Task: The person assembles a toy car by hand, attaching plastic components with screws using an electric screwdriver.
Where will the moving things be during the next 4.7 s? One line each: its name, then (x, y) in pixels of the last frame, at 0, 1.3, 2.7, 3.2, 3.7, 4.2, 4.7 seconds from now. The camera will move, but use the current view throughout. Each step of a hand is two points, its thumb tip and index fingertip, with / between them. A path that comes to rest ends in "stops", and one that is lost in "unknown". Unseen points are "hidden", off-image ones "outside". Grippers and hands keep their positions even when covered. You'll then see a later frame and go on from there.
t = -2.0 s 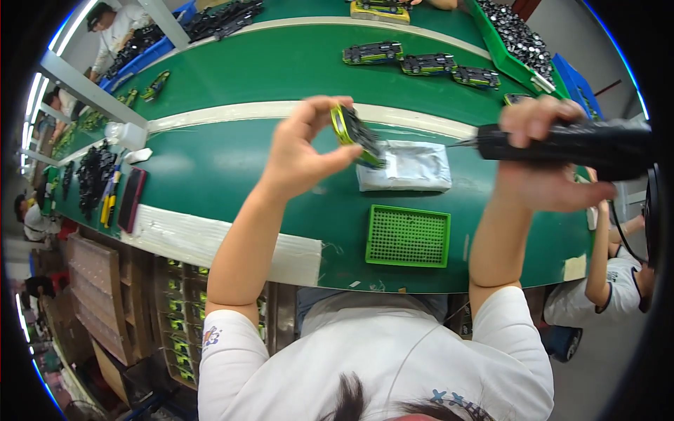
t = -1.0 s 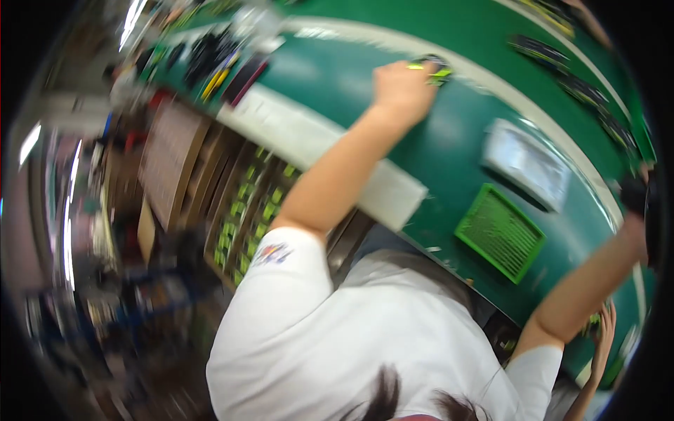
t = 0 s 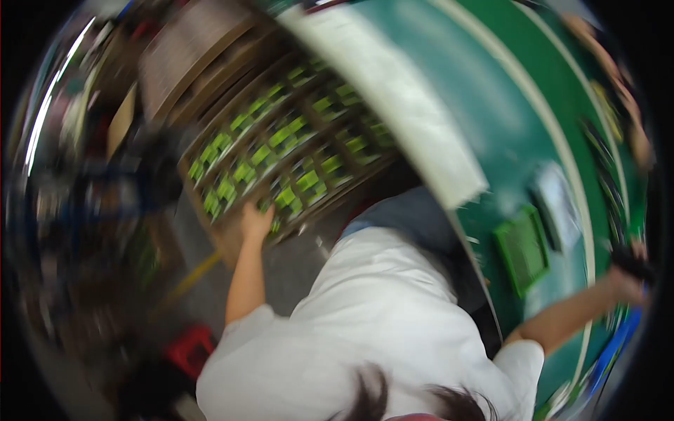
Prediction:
black electric screwdriver: hidden (622, 343) (597, 287) (583, 275) stops
lime and black toy car: hidden (602, 187) (557, 207) stops
left hand: (266, 208)/(245, 203) (591, 192)/(601, 177) (549, 215)/(564, 202) (554, 212)/(566, 203) stops

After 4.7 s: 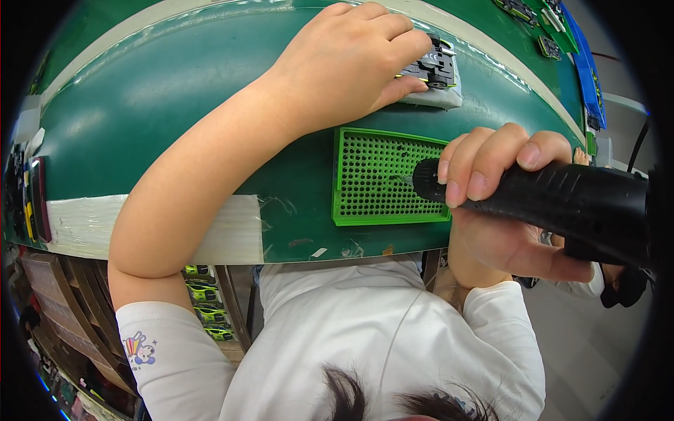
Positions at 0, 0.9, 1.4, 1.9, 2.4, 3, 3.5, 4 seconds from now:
black electric screwdriver: (534, 194) (538, 206) (600, 100) (579, 63) (571, 49) (571, 75) (520, 151) (519, 143)
left hand: (411, 86)/(416, 50) (412, 85)/(418, 49) (401, 88)/(407, 53) (399, 89)/(406, 53) (398, 92)/(407, 53) (408, 87)/(414, 52) (401, 59)/(409, 52) (405, 59)/(415, 54)
right hand: (579, 307)/(536, 153) (570, 322)/(536, 166) unknown

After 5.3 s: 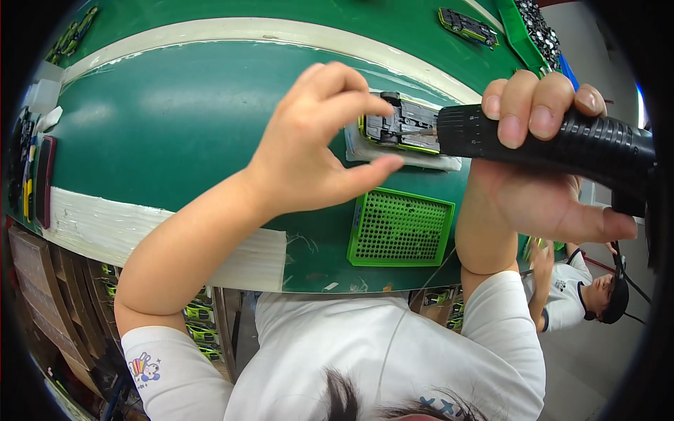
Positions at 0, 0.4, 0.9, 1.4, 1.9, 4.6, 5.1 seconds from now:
black electric screwdriver: (546, 139) (533, 126) (537, 117) (522, 90) (502, 64) hidden (592, 134)
lime and black toy car: (405, 123) (407, 115) (406, 118) (406, 127) (409, 128) (177, 363) (207, 365)
left hand: (379, 158)/(388, 113) (380, 147)/(379, 131) (379, 151)/(383, 114) (377, 150)/(380, 90) (377, 151)/(379, 94) (171, 350)/(155, 364) (191, 354)/(182, 368)
right hand: (614, 274)/(595, 102) (619, 248)/(568, 71) (620, 241)/(568, 62) (609, 209)/(521, 37) (611, 203)/(463, 33) unknown

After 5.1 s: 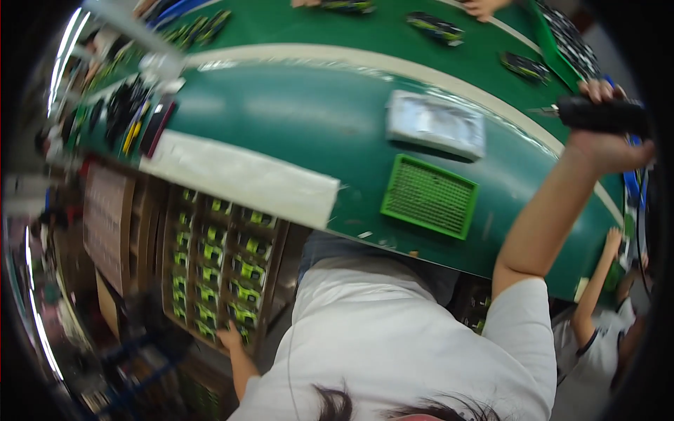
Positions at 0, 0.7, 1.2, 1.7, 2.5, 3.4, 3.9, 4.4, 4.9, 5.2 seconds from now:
black electric screwdriver: (600, 116) (626, 155) (618, 143) (597, 128) (517, 169) (487, 162) (499, 160) (560, 112) (548, 103) (536, 96)
lime and black toy car: (435, 28) (435, 28) (445, 34) (441, 120) (460, 125) (461, 125) (463, 123) (453, 126) stops
left hand: (230, 318)/(215, 328) (381, 31)/(389, 10) (434, 41)/(443, 25) (432, 139)/(442, 109) (445, 134)/(455, 118) (455, 132)/(462, 121) (455, 131)/(463, 118) (441, 136)/(450, 120) stops

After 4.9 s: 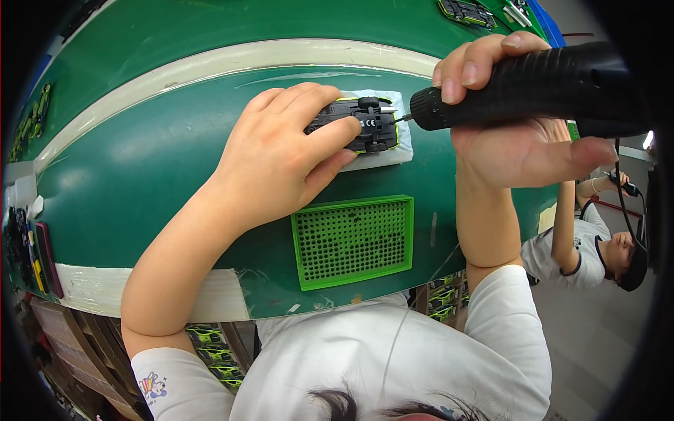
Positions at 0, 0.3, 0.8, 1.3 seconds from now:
black electric screwdriver: (527, 89) (513, 86) (513, 85) (427, 208)
lime and black toy car: (353, 125) (347, 125) (353, 117) (352, 111)
left hand: (336, 153)/(346, 125) (332, 154)/(342, 126) (345, 143)/(352, 118) (353, 134)/(356, 110)
right hand: (609, 213)/(518, 44) (603, 210)/(476, 47) (594, 169)/(497, 51) (559, 325)/(394, 160)

